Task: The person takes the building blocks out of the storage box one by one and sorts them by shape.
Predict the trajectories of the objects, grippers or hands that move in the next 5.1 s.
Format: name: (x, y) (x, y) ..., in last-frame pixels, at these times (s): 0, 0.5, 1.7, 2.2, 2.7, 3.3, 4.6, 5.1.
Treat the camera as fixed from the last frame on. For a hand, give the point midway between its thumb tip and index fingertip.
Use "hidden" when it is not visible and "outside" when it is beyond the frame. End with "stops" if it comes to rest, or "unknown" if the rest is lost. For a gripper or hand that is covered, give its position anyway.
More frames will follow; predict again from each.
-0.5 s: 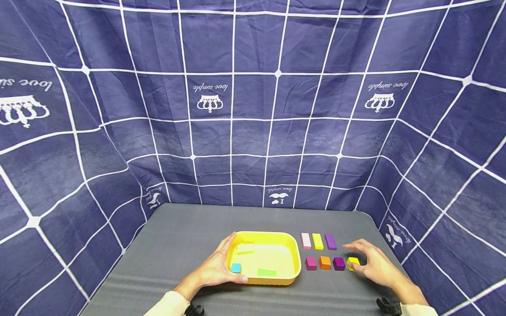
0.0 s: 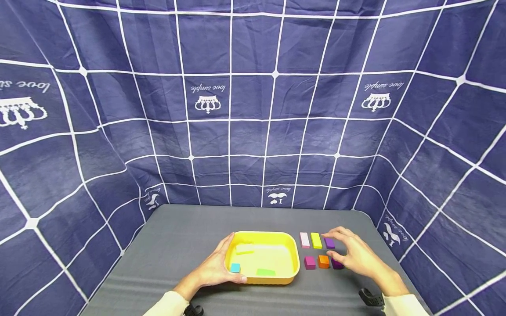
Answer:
pale yellow rectangular block: (244, 248) (244, 248) (244, 248) (245, 255) (244, 257) (247, 255) (266, 243) (277, 238)
right hand: (324, 248) (290, 247) (240, 255) (240, 261) (239, 264) (240, 261) (260, 247) (270, 243)

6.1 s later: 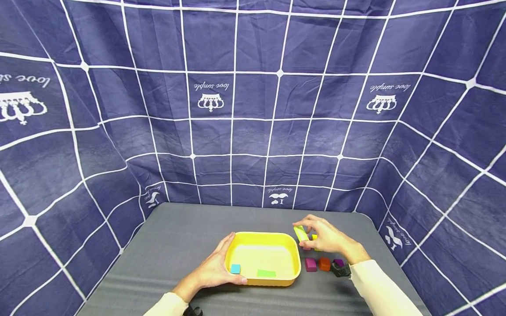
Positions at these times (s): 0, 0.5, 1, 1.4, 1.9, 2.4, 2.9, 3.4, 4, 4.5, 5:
pale yellow rectangular block: (301, 234) (317, 232) (331, 233) (339, 237) (344, 241) stops
right hand: (295, 239) (311, 236) (326, 239) (335, 243) (340, 246) (339, 247) (337, 245) (326, 239) (302, 240) (279, 247) (265, 262)

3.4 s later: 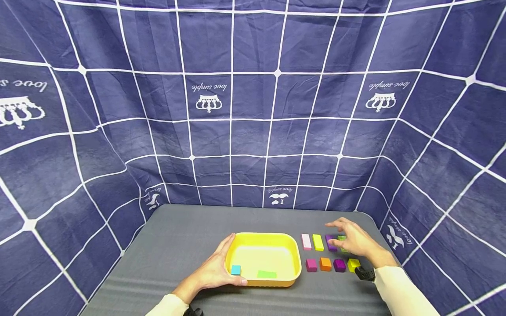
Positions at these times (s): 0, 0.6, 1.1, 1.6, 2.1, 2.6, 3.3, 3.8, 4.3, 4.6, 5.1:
green rectangular block: (267, 274) (267, 274) (267, 274) (267, 274) (267, 274) (264, 274) (264, 274) (264, 273) (264, 270) (266, 266) (271, 257)
right hand: (326, 239) (302, 240) (279, 248) (265, 263) (261, 274) (260, 281) (260, 283) (261, 281) (262, 276) (262, 272) (265, 263)

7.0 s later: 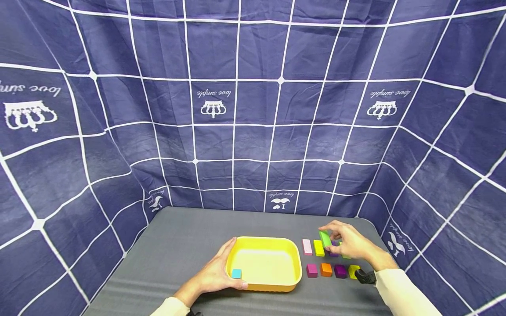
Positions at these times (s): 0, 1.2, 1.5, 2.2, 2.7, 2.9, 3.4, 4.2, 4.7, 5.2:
green rectangular block: (326, 239) (353, 246) (357, 248) stops
right hand: (322, 243) (351, 250) (355, 252) (356, 254) (350, 246) (344, 242) (320, 244) (271, 258) (249, 265) (235, 269)

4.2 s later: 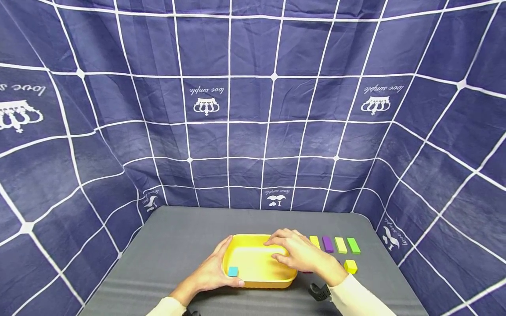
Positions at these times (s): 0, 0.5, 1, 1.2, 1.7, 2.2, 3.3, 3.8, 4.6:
light blue cube block: (232, 271) (232, 271) (232, 271) (232, 271) (234, 272) (236, 272) (243, 262) (249, 259) (267, 258)
right hand: (267, 255) (245, 263) (231, 267) (229, 271) (231, 280) (233, 279) (240, 267) (245, 264) (264, 262)

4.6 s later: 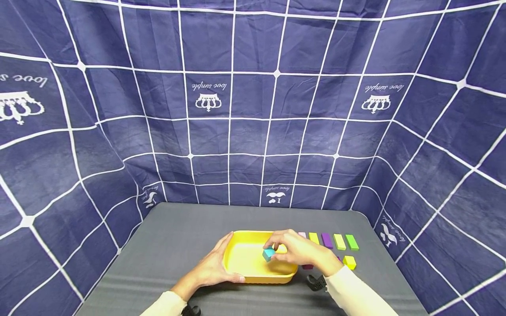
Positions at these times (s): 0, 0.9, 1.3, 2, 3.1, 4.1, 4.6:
light blue cube block: (269, 254) (303, 243) (319, 244) (345, 248) (363, 259) stops
right hand: (265, 258) (301, 247) (317, 248) (344, 251) (363, 264) (363, 266) (363, 262)

